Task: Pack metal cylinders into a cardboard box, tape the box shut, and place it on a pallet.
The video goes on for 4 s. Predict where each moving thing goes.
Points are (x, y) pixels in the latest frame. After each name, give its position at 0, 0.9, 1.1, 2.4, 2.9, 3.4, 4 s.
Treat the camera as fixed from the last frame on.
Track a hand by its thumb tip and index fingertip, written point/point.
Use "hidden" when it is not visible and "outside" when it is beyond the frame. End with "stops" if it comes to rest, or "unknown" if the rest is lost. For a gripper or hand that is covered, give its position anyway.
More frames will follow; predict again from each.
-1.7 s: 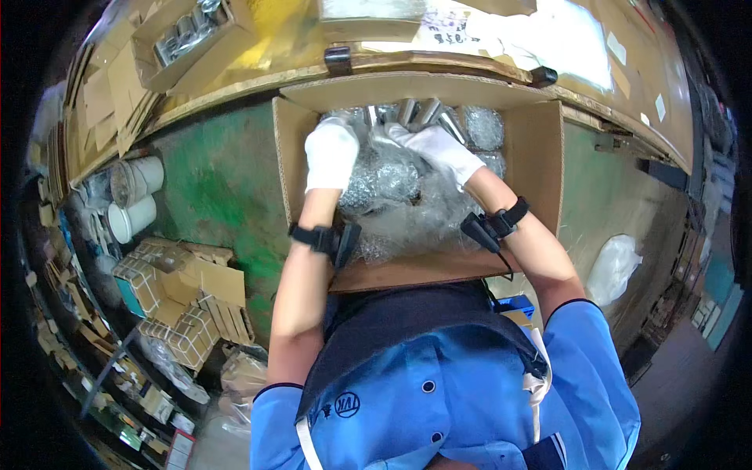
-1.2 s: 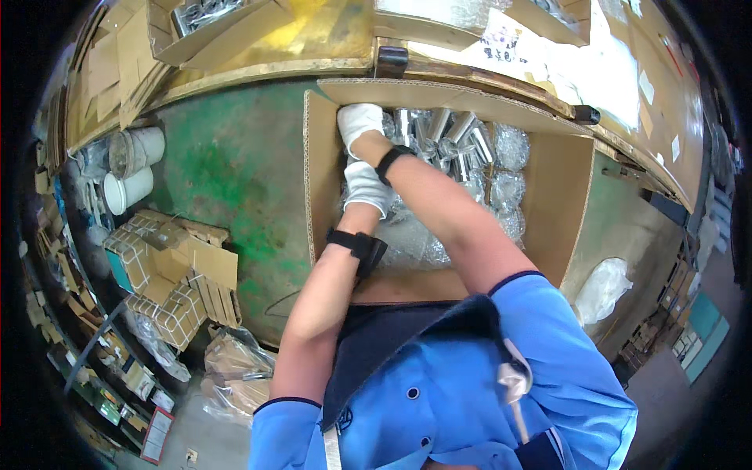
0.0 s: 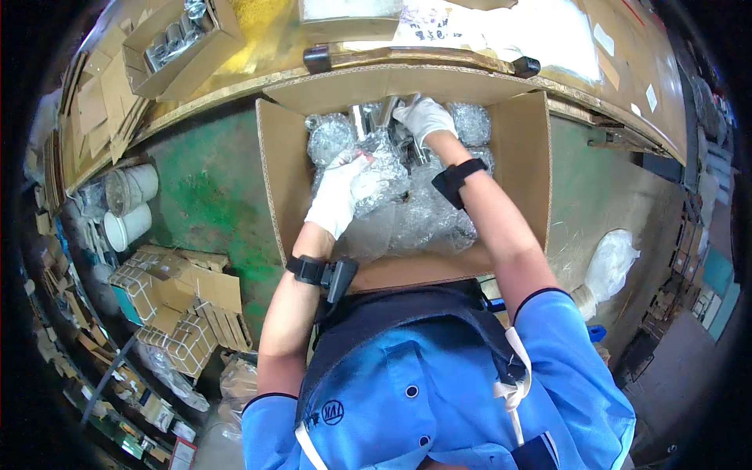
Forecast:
shiny metal cylinder: (408, 106) (413, 163) (419, 169) (461, 110) (452, 109) stops
bubble wrap sheet: (378, 174) (404, 181) (406, 172) (452, 112) stops
bubble wrap sheet: hidden hidden hidden hidden (423, 188) (412, 196) (414, 200)
left hand: (367, 158)/(369, 151) (390, 169)/(402, 168) (395, 167)/(393, 147) (376, 150)/(374, 149) (408, 175)/(409, 173) (399, 167)/(411, 165) (402, 179)/(409, 177)
right hand: (402, 107)/(413, 105) (413, 143)/(397, 147) (415, 156)/(402, 167) (446, 110)/(454, 119) (440, 129)/(442, 119) (409, 179)/(416, 154) (411, 160)/(419, 177)

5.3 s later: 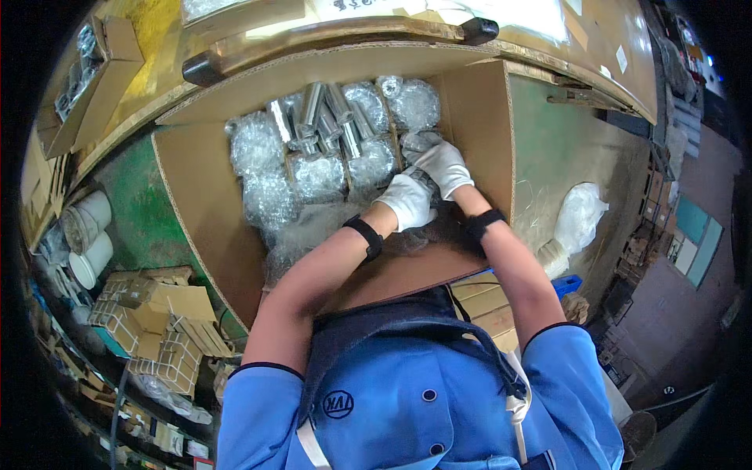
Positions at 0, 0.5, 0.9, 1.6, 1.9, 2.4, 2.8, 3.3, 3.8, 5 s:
shiny metal cylinder: (421, 174) (390, 143) hidden hidden hidden hidden hidden (391, 142) stops
shiny metal cylinder: hidden hidden (352, 125) (369, 107) (352, 163) (326, 190) (322, 186) (375, 236) (303, 197) (234, 199)
bubble wrap sheet: (421, 174) (390, 144) hidden hidden hidden hidden hidden hidden hidden hidden
bubble wrap sheet: hidden hidden (352, 179) (328, 165) (335, 197) (344, 225) (323, 198) (384, 233) (303, 196) (237, 196)
left hand: (426, 204)/(421, 187) (365, 174)/(339, 168) (332, 172)/(335, 166) (297, 181)/(299, 147) (322, 174)/(329, 153) (323, 180)/(332, 170) (298, 191)/(309, 165) (370, 251)/(357, 226) (272, 193)/(278, 172) (299, 234)/(287, 211)
right hand: (391, 149)/(388, 143) (392, 151)/(398, 147) (362, 114)/(384, 121) (357, 133)/(353, 140) (347, 186)/(356, 169) (329, 145)/(331, 140) (353, 175)/(337, 174) (482, 187)/(490, 188) (307, 189)/(321, 198) (246, 189)/(268, 176)

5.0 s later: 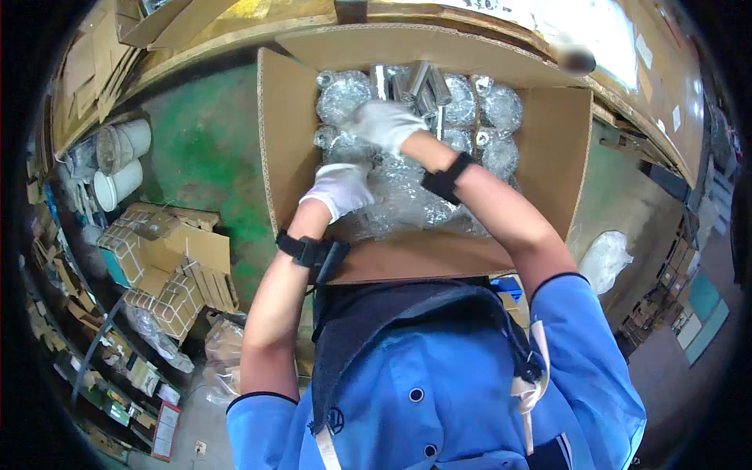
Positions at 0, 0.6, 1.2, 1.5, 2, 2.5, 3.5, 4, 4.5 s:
shiny metal cylinder: hidden (429, 75) (429, 75) (427, 76) (407, 156) (415, 128) (394, 147) (332, 185) (333, 182)
bubble wrap sheet: hidden (382, 193) (389, 158) (394, 158) (415, 181) (416, 169) (389, 144) (331, 183) (332, 180)
left hand: (378, 192)/(370, 167) (340, 160)/(312, 150) (346, 134)/(344, 118) (359, 132)/(365, 111) (400, 139)/(413, 140) (391, 148)/(403, 146) (385, 156)/(361, 144) (395, 229)/(388, 214) (391, 221)/(388, 206)
right hand: (341, 131)/(363, 128) (397, 157)/(404, 151) (414, 96)/(444, 99) (426, 76)/(441, 78) (431, 139)/(425, 118) (432, 128)/(415, 118) (388, 144)/(389, 161) (342, 192)/(340, 185) (337, 182)/(344, 178)

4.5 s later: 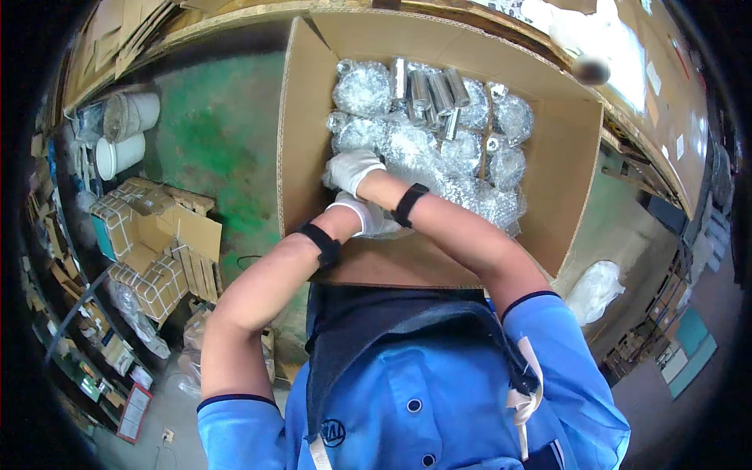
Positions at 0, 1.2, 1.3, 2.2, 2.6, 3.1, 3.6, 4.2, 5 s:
shiny metal cylinder: (456, 87) (457, 87) (453, 89) (431, 131) (441, 173) (452, 104) (447, 76) stops
shiny metal cylinder: hidden hidden hidden (486, 113) (486, 113) (486, 113) (486, 113) (474, 120) (525, 143)
bubble wrap sheet: hidden (405, 175) (397, 175) (423, 161) (438, 173) (450, 105) (445, 77) (448, 79) hidden
bubble wrap sheet: hidden hidden hidden hidden hidden hidden (416, 161) (432, 178) (447, 181)
left hand: (387, 222)/(385, 208) (396, 130)/(399, 113) (387, 133)/(392, 120) (412, 158)/(418, 135) (428, 184)/(423, 165) (463, 141)/(462, 120) (405, 113)/(407, 119) (416, 149)/(424, 139) (439, 147)/(446, 138)
right hand: (336, 176)/(343, 173) (454, 79)/(461, 94) (453, 85)/(452, 89) (443, 124)/(421, 129) (435, 128)/(437, 133) (451, 78)/(454, 77) (440, 77)/(449, 87) (431, 129)/(444, 132) (470, 129)/(473, 100)

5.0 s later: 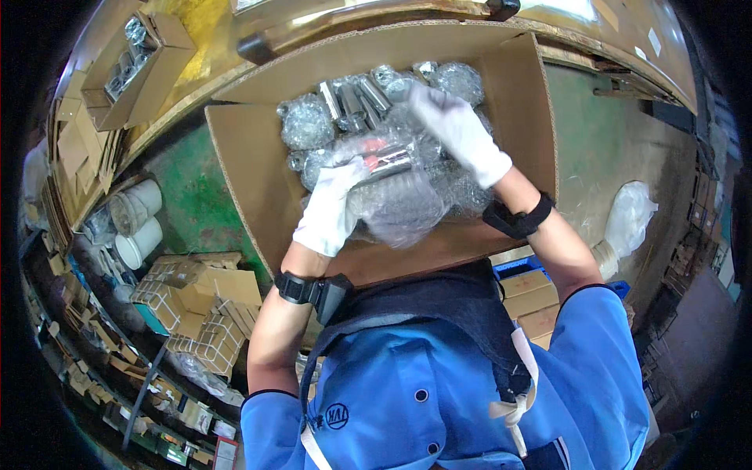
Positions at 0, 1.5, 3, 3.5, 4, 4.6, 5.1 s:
shiny metal cylinder: (385, 160) (408, 152) hidden hidden hidden hidden hidden
shiny metal cylinder: (374, 94) (374, 94) (376, 102) (370, 146) (373, 146) (379, 169) (369, 166)
bubble wrap sheet: (394, 188) (409, 152) hidden hidden hidden hidden hidden
bubble wrap sheet: hidden hidden (375, 176) (392, 190) (388, 180) (378, 168) (367, 165)
left hand: (371, 160)/(380, 146) (443, 192)/(430, 181) (340, 142)/(342, 137) (376, 150)/(381, 135) (382, 188)/(390, 180) (383, 193)/(367, 161) (329, 125)/(335, 146)
right hand: (392, 132)/(391, 97) (407, 144)/(415, 140) (371, 112)/(382, 90) (373, 128)/(370, 137) (379, 131)/(366, 129) (373, 152)/(391, 158) (381, 159)/(370, 167)

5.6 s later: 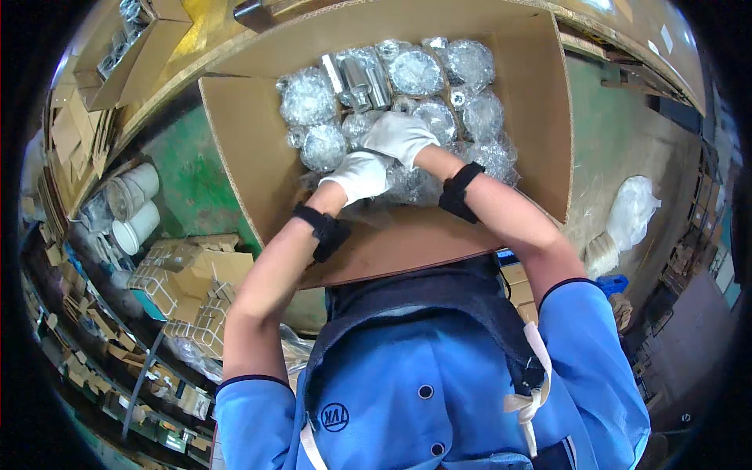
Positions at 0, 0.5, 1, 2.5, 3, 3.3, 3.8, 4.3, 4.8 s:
shiny metal cylinder: (370, 153) (352, 118) (359, 112) stops
shiny metal cylinder: hidden hidden hidden (371, 108) (380, 139) (354, 144) (376, 174) (372, 172) (364, 172)
bubble wrap sheet: (370, 153) (352, 118) hidden hidden hidden hidden hidden hidden hidden
bubble wrap sheet: hidden hidden (428, 163) (383, 157) (380, 139) (354, 144) (376, 174) (372, 172) (364, 172)
left hand: (396, 171)/(388, 161) (380, 166)/(369, 164) (373, 149)/(370, 146) (366, 137)/(377, 129) (378, 162)/(362, 129) (372, 168)/(356, 146) (425, 229)/(417, 206) (369, 185)/(371, 178) (375, 210)/(368, 208)
right hand: (366, 134)/(375, 134) (356, 124)/(362, 120) (378, 134)/(390, 123) (372, 97)/(357, 100) (388, 127)/(390, 123) (367, 159)/(370, 164) (388, 178)/(398, 174) (376, 182)/(383, 178) (366, 105)/(381, 106)

